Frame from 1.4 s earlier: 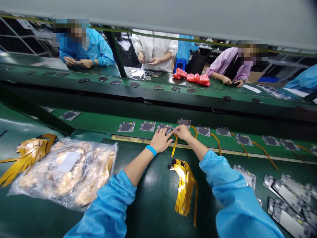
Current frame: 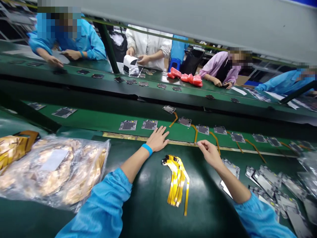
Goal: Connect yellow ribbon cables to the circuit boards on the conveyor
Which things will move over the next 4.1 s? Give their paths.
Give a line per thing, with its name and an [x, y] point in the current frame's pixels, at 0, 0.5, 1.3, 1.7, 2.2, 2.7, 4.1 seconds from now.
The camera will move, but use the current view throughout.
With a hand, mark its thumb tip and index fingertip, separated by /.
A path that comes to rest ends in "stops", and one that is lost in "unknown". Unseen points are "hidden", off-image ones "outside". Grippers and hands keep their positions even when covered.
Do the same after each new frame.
grey circuit board: [150, 124] [150, 124] [158, 125] [160, 125] [164, 126] [168, 126] [177, 127]
yellow ribbon cable: [188, 187] [187, 187] [191, 163] [182, 149] [178, 140] [180, 139] [191, 140]
black tweezers: [199, 145] [189, 169] [192, 148] [180, 136] hidden hidden hidden
left hand: [168, 140]/[169, 132] [167, 139]/[169, 135] [165, 127]/[163, 128] [167, 128]/[165, 127] [164, 130]/[166, 130] [166, 134]/[170, 130] [181, 139]/[181, 134]
right hand: [197, 143]/[196, 146] [184, 172]/[184, 169] [185, 148]/[187, 154] [175, 136]/[176, 140] [174, 128]/[174, 131] [175, 128]/[175, 131] [184, 129]/[183, 131]

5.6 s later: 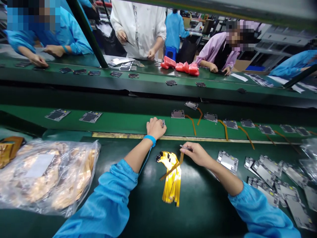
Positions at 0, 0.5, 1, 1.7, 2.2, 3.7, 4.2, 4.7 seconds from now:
grey circuit board: [157, 125] [159, 125] [163, 126] [167, 126] [171, 126] [200, 116] stops
yellow ribbon cable: [177, 164] [184, 145] [178, 138] [186, 137] [190, 137] [213, 129] stops
black tweezers: [187, 148] [180, 131] hidden hidden hidden hidden hidden hidden
left hand: [163, 126]/[162, 127] [162, 125]/[162, 127] [163, 131]/[165, 130] [170, 134]/[173, 130] [180, 137]/[179, 130] [187, 134]/[191, 129] unknown
right hand: [181, 149]/[183, 153] [175, 133]/[175, 133] [173, 127]/[173, 127] [176, 127]/[177, 129] [179, 123]/[179, 128] [203, 123]/[202, 126] stops

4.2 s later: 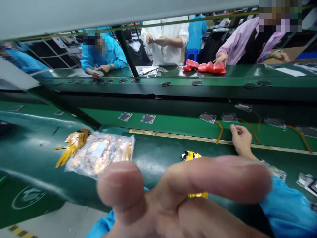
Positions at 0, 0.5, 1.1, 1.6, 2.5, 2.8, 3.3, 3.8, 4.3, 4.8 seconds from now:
grey circuit board: [148, 118] [148, 118] [148, 118] [148, 118] [163, 119] [165, 119] [168, 119] [170, 119] [173, 120] [176, 120]
yellow ribbon cable: hidden hidden hidden hidden [199, 147] [186, 140] [177, 132] [178, 132] [181, 131] [186, 132]
black tweezers: hidden hidden [212, 157] [204, 158] [203, 134] [188, 127] hidden hidden hidden hidden
right hand: [232, 125]/[234, 129] [231, 125]/[233, 128] [205, 156]/[204, 157] [197, 160]/[199, 160] [195, 135]/[197, 138] [182, 128]/[183, 130] [177, 123]/[176, 123] [179, 122]/[177, 123] [182, 123]/[181, 124] [183, 123]/[183, 124]

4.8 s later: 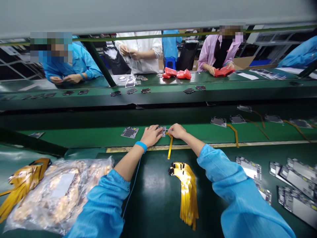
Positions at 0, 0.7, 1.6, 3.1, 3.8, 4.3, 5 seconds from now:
grey circuit board: [159, 131] [164, 131] [168, 132] [184, 120] stops
yellow ribbon cable: [171, 143] [172, 143] [177, 143] [199, 129] stops
grey circuit board: [130, 132] [130, 132] [130, 132] [130, 132] [152, 137] [146, 141] [142, 142]
black tweezers: hidden hidden hidden [202, 130] [202, 134] [192, 162] [197, 156]
right hand: [168, 132]/[168, 133] [172, 132]/[172, 134] [177, 132]/[178, 134] [203, 127]/[202, 130] [196, 133]/[198, 137] [186, 167]/[189, 168] [188, 159]/[190, 159]

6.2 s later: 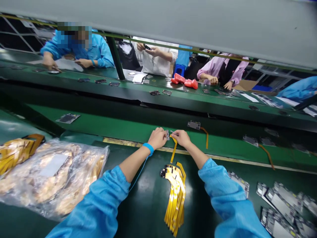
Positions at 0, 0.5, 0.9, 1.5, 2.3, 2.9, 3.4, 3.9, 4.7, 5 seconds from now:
grey circuit board: [162, 135] [167, 135] [170, 136] [175, 137] [181, 138] [201, 137] stops
yellow ribbon cable: [174, 149] [181, 148] [185, 148] [190, 147] [200, 153] [213, 154] stops
silver-backed circuit board: hidden hidden hidden hidden hidden [246, 214] [243, 209] [217, 203] [142, 202] [141, 201]
black tweezers: hidden hidden hidden hidden hidden hidden hidden hidden [188, 169] [186, 179]
left hand: [164, 137]/[166, 138] [166, 144]/[171, 140] [168, 145]/[173, 140] [179, 146]/[179, 139] [182, 148]/[183, 143] [184, 148]/[183, 141] [166, 171]/[168, 166] [146, 191]/[150, 183] [136, 212]/[142, 198] [135, 211]/[141, 198]
right hand: [171, 135]/[172, 136] [174, 134]/[174, 136] [177, 136]/[176, 138] [180, 136]/[179, 137] [187, 137]/[187, 139] [254, 207]/[252, 204] [239, 216]/[244, 202] [218, 200]/[218, 193] [185, 172]/[183, 170] [182, 181]/[184, 182]

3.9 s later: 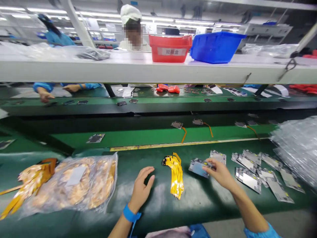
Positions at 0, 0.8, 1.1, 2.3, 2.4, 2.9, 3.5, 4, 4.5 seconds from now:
silver-backed circuit board: [200, 168] [151, 186] stops
black tweezers: hidden [182, 156] [182, 163] [169, 174] [167, 175] [166, 177] stops
left hand: [153, 175]/[155, 171] [149, 195]/[151, 185] [148, 193]/[150, 184] [155, 184]/[156, 182] [153, 185]/[155, 182] [157, 185]/[156, 184] [154, 189]/[154, 184] [157, 185]/[154, 183] [155, 186]/[153, 183]
right hand: [203, 168]/[204, 165] [180, 158]/[179, 158] [179, 165]/[180, 166] [166, 176]/[166, 178] [164, 178]/[164, 179] [164, 178]/[164, 180] stops

